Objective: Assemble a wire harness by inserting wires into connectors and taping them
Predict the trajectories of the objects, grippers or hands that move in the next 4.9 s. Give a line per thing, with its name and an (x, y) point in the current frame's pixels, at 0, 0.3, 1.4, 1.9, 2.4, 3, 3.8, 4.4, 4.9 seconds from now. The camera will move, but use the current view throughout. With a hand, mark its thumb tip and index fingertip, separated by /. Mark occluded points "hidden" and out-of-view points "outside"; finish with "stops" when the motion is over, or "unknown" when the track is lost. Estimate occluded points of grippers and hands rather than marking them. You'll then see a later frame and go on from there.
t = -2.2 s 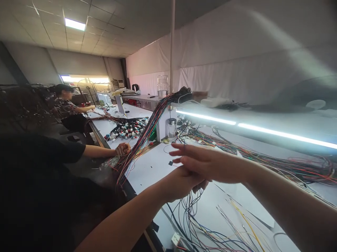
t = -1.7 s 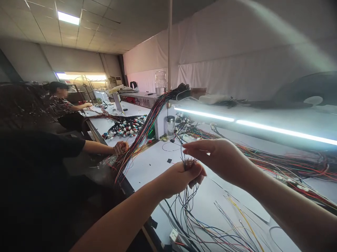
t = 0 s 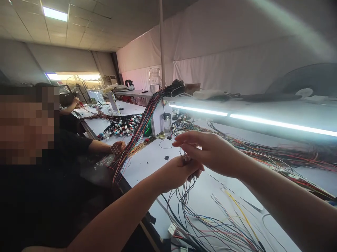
multicolored wire harness: (189, 212) (189, 212) (197, 217) (198, 220) (202, 220) (207, 207) (218, 206) (212, 221) (211, 224)
left hand: (201, 159)/(199, 175) (205, 162)/(203, 176) (211, 166)/(208, 179) (214, 168)/(210, 181) (203, 153)/(205, 159) (196, 126)/(191, 136) (163, 116)/(160, 118) (152, 147)/(151, 152) (152, 150)/(148, 157)
right hand: (183, 148)/(175, 143) (185, 142)/(181, 151) (189, 154)/(177, 146) (205, 153)/(196, 152) (182, 165)/(169, 133) (185, 161)/(177, 145) (225, 215)/(234, 231) outside outside

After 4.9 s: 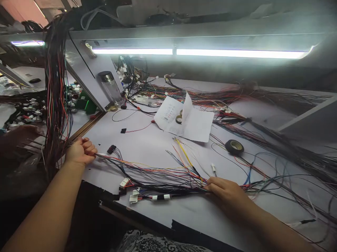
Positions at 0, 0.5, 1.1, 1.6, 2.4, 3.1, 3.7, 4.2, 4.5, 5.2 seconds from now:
multicolored wire harness: (168, 178) (167, 182) (171, 178) (170, 178) (174, 180) (178, 178) (173, 177) stops
left hand: (90, 133)/(88, 143) (125, 138)/(126, 142) (182, 199)/(192, 191) (183, 199)/(189, 194) (191, 201)/(191, 202) (199, 201)/(188, 205) (192, 206)/(197, 206) (191, 197)/(194, 195) (191, 195)/(197, 195) (190, 200)/(194, 199)
right hand: (209, 191)/(208, 194) (208, 177)/(205, 182) (208, 190)/(205, 192) (213, 178)/(206, 171) (208, 198)/(207, 203) (212, 220)/(213, 225) (199, 193)/(190, 188) (199, 195)/(184, 182) (201, 197)/(190, 183) (195, 199)/(186, 193)

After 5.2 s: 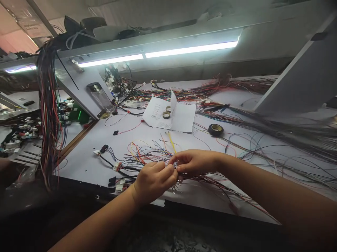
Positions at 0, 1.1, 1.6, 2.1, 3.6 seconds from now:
multicolored wire harness: (158, 157) (150, 162) (160, 165) (153, 157) (147, 162)
left hand: (173, 174)/(177, 173) (169, 174)/(168, 178) (170, 162)/(165, 169) (165, 168)/(174, 164) (165, 176)/(163, 177)
right hand: (175, 171)/(169, 170) (176, 170)/(178, 166) (182, 243)/(170, 244) (168, 162)/(166, 163) (171, 175)/(167, 175)

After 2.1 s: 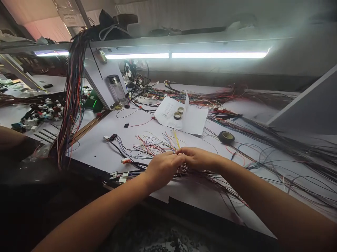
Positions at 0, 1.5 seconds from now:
multicolored wire harness: (163, 153) (157, 156)
left hand: (174, 165)/(184, 163) (175, 173)/(171, 173)
right hand: (178, 160)/(175, 160) (180, 172)/(176, 172)

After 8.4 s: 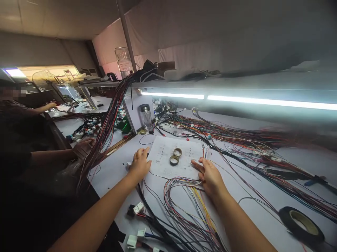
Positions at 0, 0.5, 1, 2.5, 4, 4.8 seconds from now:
multicolored wire harness: (182, 210) (182, 209) (186, 214) (180, 225) (165, 212) (161, 215)
thin black tape roll: (174, 160) (177, 161) (205, 167) hidden (200, 169) (200, 169)
thin tan tape roll: (177, 153) (180, 154) (207, 160) stops
black wired connector: (139, 166) (139, 166) (139, 166) (166, 159) (161, 165) (168, 174)
left hand: (150, 162)/(150, 149) (180, 165)/(183, 158) (205, 159)/(205, 157) (165, 156)/(168, 151) (164, 164)/(165, 161) (171, 169)/(173, 173)
right hand: (202, 158)/(201, 162) (203, 157)/(201, 162) (213, 157)/(208, 160) (193, 162)/(190, 165) (181, 168)/(182, 172) (174, 175)/(175, 182)

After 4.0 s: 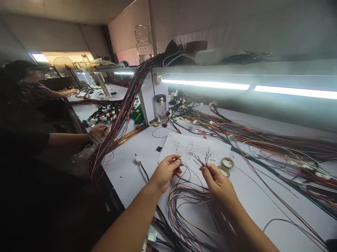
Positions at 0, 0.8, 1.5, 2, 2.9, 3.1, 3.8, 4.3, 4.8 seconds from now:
multicolored wire harness: (182, 213) (177, 215) (177, 215) (175, 220) (174, 227) (174, 228) (174, 227) stops
black wired connector: (179, 162) (186, 174) (185, 175) (184, 179) (176, 180) (176, 178) (180, 180) stops
left hand: (182, 161)/(181, 157) (191, 168)/(191, 172) (190, 169)/(189, 176) (189, 175)/(188, 181) (177, 166)/(181, 177) (180, 170)/(181, 174) (185, 178)/(183, 184) (182, 173)/(183, 182) (183, 174)/(182, 181)
right hand: (202, 169)/(201, 172) (193, 175)/(192, 182) (191, 177)/(190, 184) (191, 178)/(191, 184) (191, 183)/(193, 193) (190, 185)/(193, 195) (193, 176)/(191, 183) (189, 182)/(190, 189) (193, 179)/(193, 189)

